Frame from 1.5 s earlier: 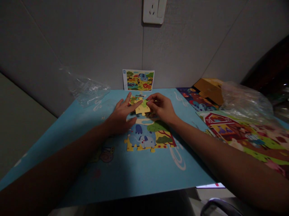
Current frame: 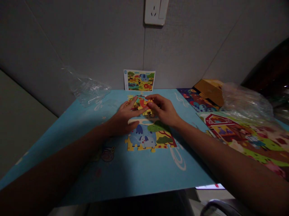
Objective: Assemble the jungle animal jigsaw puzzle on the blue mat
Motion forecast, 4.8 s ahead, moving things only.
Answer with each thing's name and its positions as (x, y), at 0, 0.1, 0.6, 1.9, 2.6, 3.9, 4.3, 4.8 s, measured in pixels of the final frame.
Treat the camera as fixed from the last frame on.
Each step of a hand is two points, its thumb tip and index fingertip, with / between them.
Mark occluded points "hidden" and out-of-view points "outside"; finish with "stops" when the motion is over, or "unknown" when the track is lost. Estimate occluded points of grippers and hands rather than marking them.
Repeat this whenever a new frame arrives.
left hand: (135, 121)/(146, 107) (135, 120)/(145, 107) (130, 110)/(130, 94) (135, 111)/(129, 103) (126, 106)/(118, 105) (131, 111)/(136, 97) (133, 108)/(133, 99) (128, 109)/(127, 103)
right hand: (148, 103)/(145, 100) (148, 103)/(146, 100) (159, 101)/(158, 101) (141, 111)/(138, 108) (151, 102)/(150, 103) (155, 101)/(152, 98) (146, 106)/(142, 102) (155, 102)/(154, 101)

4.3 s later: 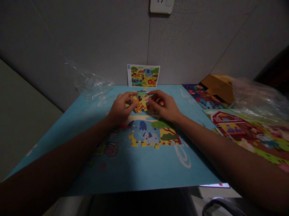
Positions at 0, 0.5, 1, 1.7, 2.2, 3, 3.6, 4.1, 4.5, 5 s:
gray animal puzzle piece: hidden hidden hidden hidden (135, 104) (145, 99) (154, 98) hidden hidden hidden
cream puzzle piece with blue and green patches: hidden hidden hidden hidden hidden (138, 109) (139, 104) (150, 91) (150, 95) hidden
green and yellow foliage puzzle piece: hidden hidden hidden hidden hidden hidden hidden (138, 104) (139, 103) (146, 95)
left hand: (136, 104)/(137, 95) (131, 105)/(130, 99) (132, 106)/(131, 98) (133, 106)/(128, 97) (145, 109)/(143, 100) (146, 113)/(142, 98) (143, 109)/(139, 96) (142, 109)/(139, 96) (143, 109)/(137, 95) (141, 109)/(134, 96)
right hand: (149, 102)/(146, 98) (159, 98)/(158, 97) (142, 98)/(146, 90) (134, 100)/(138, 98) (139, 103)/(144, 93) (148, 93)/(153, 93) (156, 97)/(157, 92) (157, 90)/(157, 95) (153, 92)/(157, 93) (151, 95)/(155, 97)

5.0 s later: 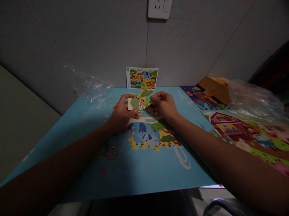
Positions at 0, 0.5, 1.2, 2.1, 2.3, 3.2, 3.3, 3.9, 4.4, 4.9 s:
cream puzzle piece with green treetop: (134, 104) (137, 103) (151, 100) hidden hidden hidden hidden hidden hidden hidden
teal puzzle piece with red leaves: hidden hidden hidden (141, 104) (140, 103) (145, 99) (145, 99) hidden hidden hidden
lion face puzzle piece: hidden hidden hidden hidden hidden (124, 105) (123, 104) (148, 116) (170, 160) (170, 160)
yellow puzzle piece with grass tuft: hidden hidden hidden hidden hidden hidden hidden (153, 110) (166, 138) (166, 145)
left hand: (140, 111)/(133, 98) (142, 112)/(135, 98) (142, 111)/(135, 101) (142, 111)/(138, 108) (139, 108)/(135, 104) (125, 108)/(121, 103) (126, 106)/(121, 99) (147, 131)/(148, 110) (149, 148)/(162, 133) (141, 141)/(156, 131)
right hand: (150, 97)/(154, 99) (147, 97)/(150, 99) (153, 97)/(156, 96) (148, 96)/(150, 101) (143, 101)/(148, 108) (147, 103)/(146, 102) (146, 102)/(146, 102) (151, 118)/(160, 119) (171, 149)/(179, 144) (170, 152)/(177, 149)

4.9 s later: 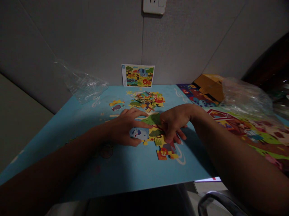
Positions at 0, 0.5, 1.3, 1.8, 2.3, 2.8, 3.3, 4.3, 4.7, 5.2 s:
left hand: (137, 139)/(152, 129) (138, 141)/(157, 142) (138, 141)/(155, 145) (139, 139)/(153, 145) (139, 139)/(153, 144) (141, 133)/(149, 136) (140, 124)/(142, 128) (108, 96)/(112, 96) (110, 96)/(115, 97) (114, 97)/(118, 98)
right hand: (166, 149)/(173, 146) (163, 154)/(173, 143) (167, 150)/(176, 142) (169, 146)/(177, 142) (170, 143)/(176, 139) (148, 125)/(156, 125) (145, 123)/(154, 123) (146, 115)/(154, 117) (147, 108)/(153, 113) (149, 103)/(153, 109)

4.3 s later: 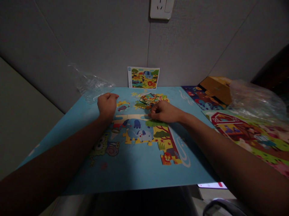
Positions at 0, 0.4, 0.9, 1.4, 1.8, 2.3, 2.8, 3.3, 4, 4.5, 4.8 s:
left hand: (114, 97)/(118, 97) (117, 97)/(121, 98) (121, 98)/(124, 99) (123, 98)/(126, 100) (130, 102)/(132, 105) (134, 107)/(137, 99) (134, 108)/(137, 96) (139, 116)/(142, 107) (139, 115)/(140, 105) (137, 108)/(138, 93) (136, 110)/(139, 96)
right hand: (151, 116)/(159, 118) (151, 110)/(158, 114) (154, 104)/(157, 110) (158, 96)/(159, 102) (162, 98)/(159, 94) (146, 104)/(149, 100) (148, 104)/(152, 105) (147, 103)/(152, 95) (148, 104)/(148, 95) (146, 104)/(143, 94) (149, 102)/(146, 94)

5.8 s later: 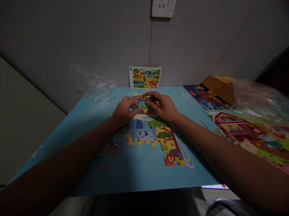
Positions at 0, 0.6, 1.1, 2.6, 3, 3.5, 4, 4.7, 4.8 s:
teal puzzle piece with red leaves: (143, 106) (143, 103) (127, 102) hidden hidden hidden hidden hidden hidden
left hand: (141, 109)/(143, 97) (139, 108)/(140, 93) (126, 105)/(124, 96) (139, 107)/(139, 95) (139, 108)/(139, 96) (139, 108)/(136, 98) (141, 104)/(134, 102) (139, 107)/(138, 100) (139, 107)/(138, 100)
right hand: (147, 105)/(142, 97) (145, 109)/(143, 91) (146, 107)/(148, 101) (145, 108)/(145, 98) (146, 109)/(146, 99) (146, 106)/(142, 92) (140, 110)/(140, 89) (145, 108)/(143, 90) (145, 108)/(143, 91)

